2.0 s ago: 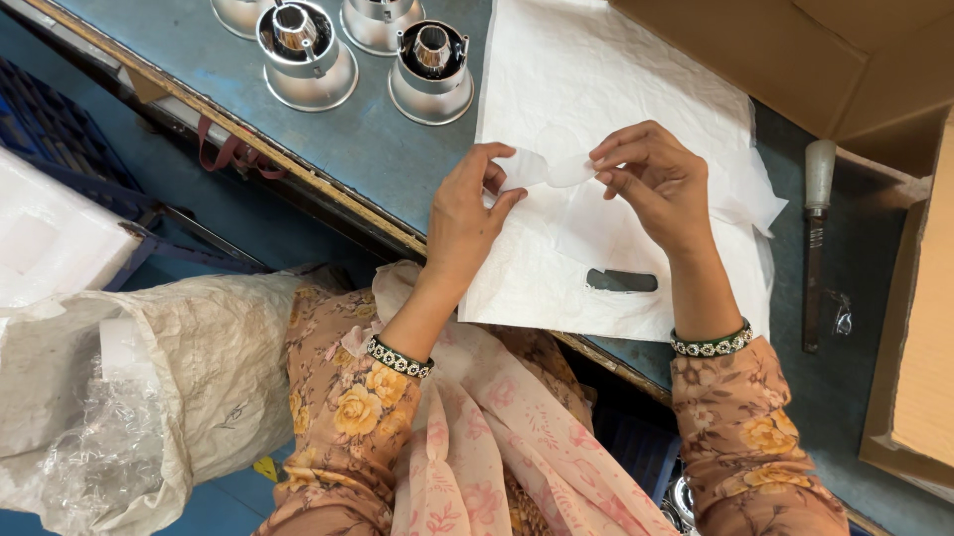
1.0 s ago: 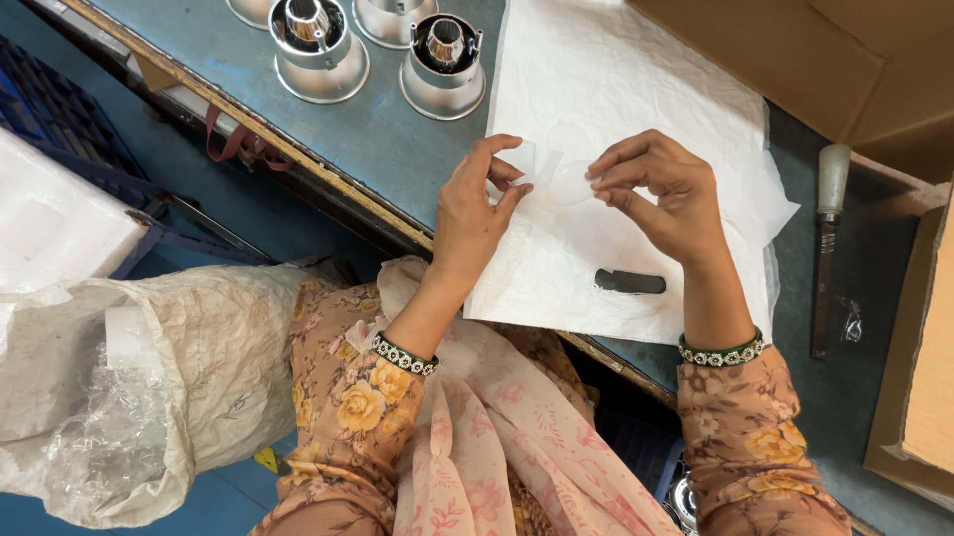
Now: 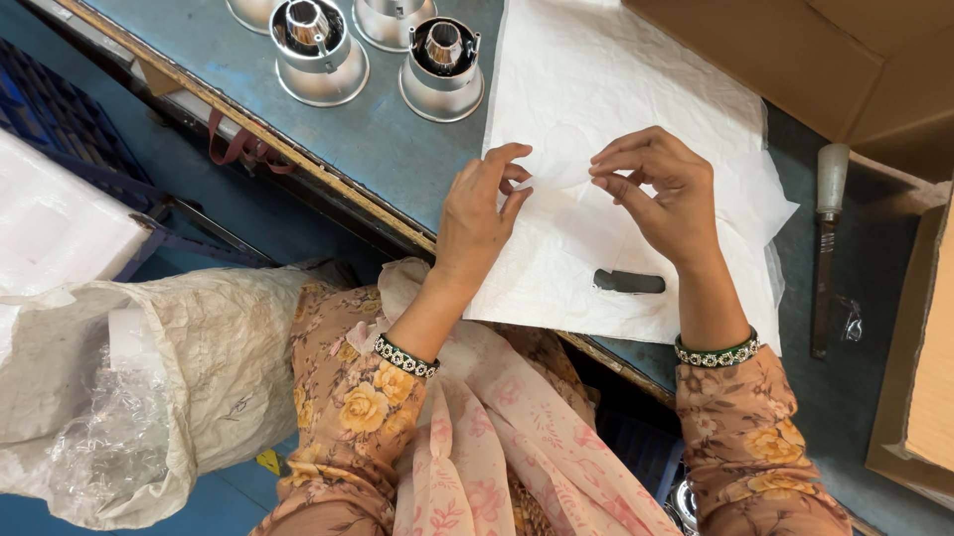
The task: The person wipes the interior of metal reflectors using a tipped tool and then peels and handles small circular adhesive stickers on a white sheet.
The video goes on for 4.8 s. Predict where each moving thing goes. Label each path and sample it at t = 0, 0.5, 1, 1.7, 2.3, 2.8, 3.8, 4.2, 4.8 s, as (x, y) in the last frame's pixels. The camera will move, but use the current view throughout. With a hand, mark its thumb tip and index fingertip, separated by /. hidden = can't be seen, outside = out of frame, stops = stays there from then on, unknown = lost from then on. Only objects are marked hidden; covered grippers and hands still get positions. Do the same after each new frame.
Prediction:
clear round disc: (566, 177) (549, 178) (546, 166) hidden hidden hidden hidden hidden hidden
small translucent white sleeve: (534, 176) (539, 179) (548, 166) (597, 159) (598, 218) (595, 227) stops
left hand: (528, 190)/(524, 147) (533, 192)/(524, 146) (542, 173)/(529, 147) (585, 155)/(579, 144) (526, 163)/(517, 136) (422, 187)/(415, 166) (109, 333)/(95, 328) (150, 333)/(132, 327) (101, 352)/(105, 347)
right hand: (597, 176)/(594, 167) (570, 172)/(576, 167) (565, 177)/(565, 161) (585, 173)/(599, 133) (595, 214)/(596, 204) (613, 211)/(612, 192) (644, 150)/(652, 149) (639, 174)/(640, 167) (628, 163)/(629, 157)

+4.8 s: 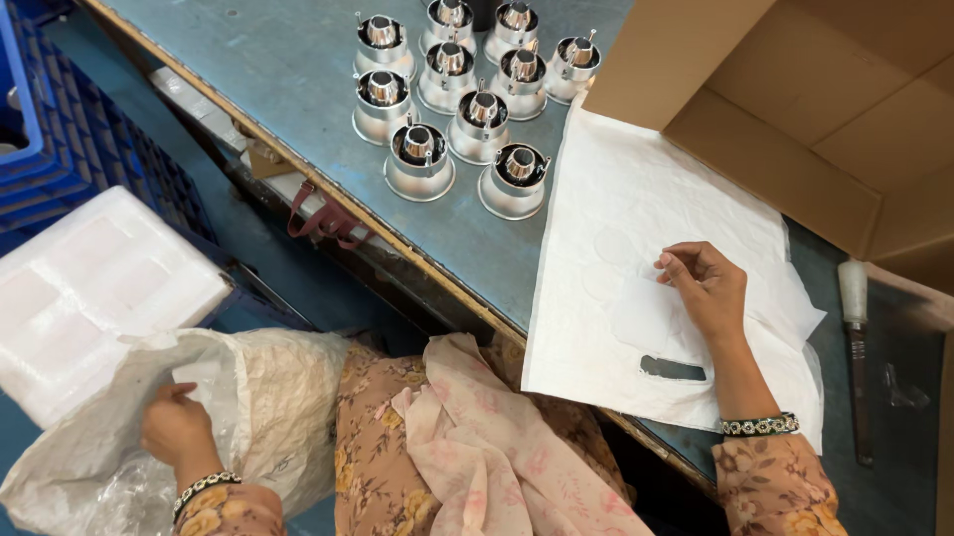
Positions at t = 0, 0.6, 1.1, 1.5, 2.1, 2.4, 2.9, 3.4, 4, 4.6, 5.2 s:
clear round disc: (619, 246) (619, 246) (619, 246) (619, 246) (619, 246) (629, 236) (669, 262) (663, 259) (667, 258) (658, 271) (639, 267)
small translucent white sleeve: (206, 387) (218, 383) (169, 365) (412, 275) (545, 285) (582, 282) (600, 272) (613, 274) (615, 279) (618, 281) (616, 269)
left hand: (177, 390)/(181, 385) (191, 375)/(183, 370) (177, 349)/(172, 350) (428, 278)/(416, 272) (549, 293)/(539, 285) (587, 289)/(560, 283) (611, 283)/(583, 279) (624, 291)/(600, 279) (623, 296)/(603, 287) (631, 294)/(614, 285) (626, 281)/(610, 276)
right hand: (666, 258)/(666, 253) (675, 259)/(675, 254) (675, 244)/(680, 247) (666, 245)/(672, 244) (613, 246)/(614, 225) (613, 249)/(619, 221) (654, 267)/(669, 248) (648, 267)/(671, 244) (658, 265)/(673, 248) (657, 267)/(648, 263) (639, 278)/(641, 256)

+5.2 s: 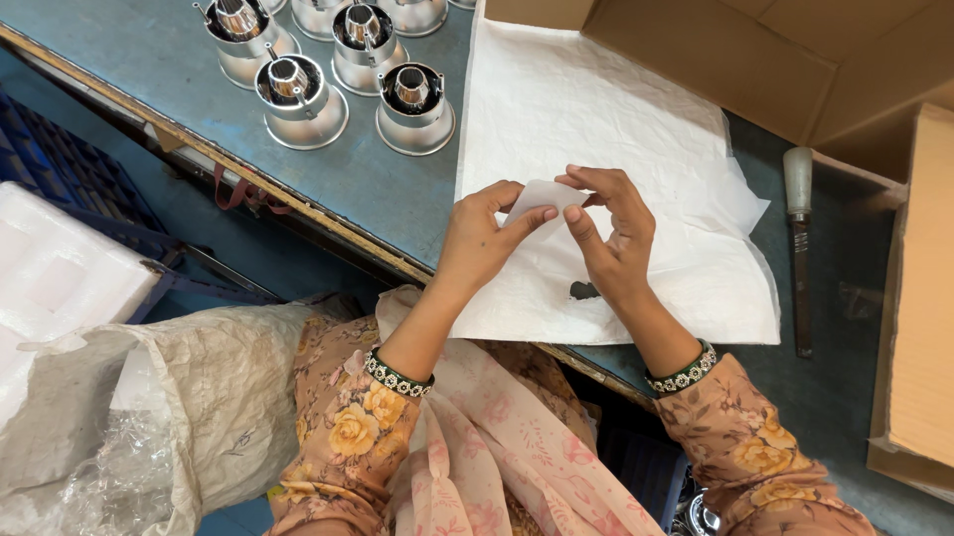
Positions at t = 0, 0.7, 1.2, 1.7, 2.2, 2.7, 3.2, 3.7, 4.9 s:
small translucent white sleeve: (546, 199) (571, 217) (591, 248) stops
small translucent white sleeve: (137, 381) (137, 381) (137, 381) (137, 381) (167, 368) hidden hidden hidden (562, 207)
left hand: (553, 212)/(539, 208) (575, 189)/(564, 187) (580, 276)/(580, 265) (239, 320)/(243, 314) (123, 383)/(111, 385) (177, 350)/(164, 347) unknown
right hand: (562, 208)/(564, 182) (648, 149)/(649, 136) (653, 147)/(654, 135) (657, 157)/(657, 153) (668, 159)/(659, 156) (644, 165)/(637, 167) (639, 176)/(627, 179) (639, 181)/(628, 182) (591, 199)/(589, 207)

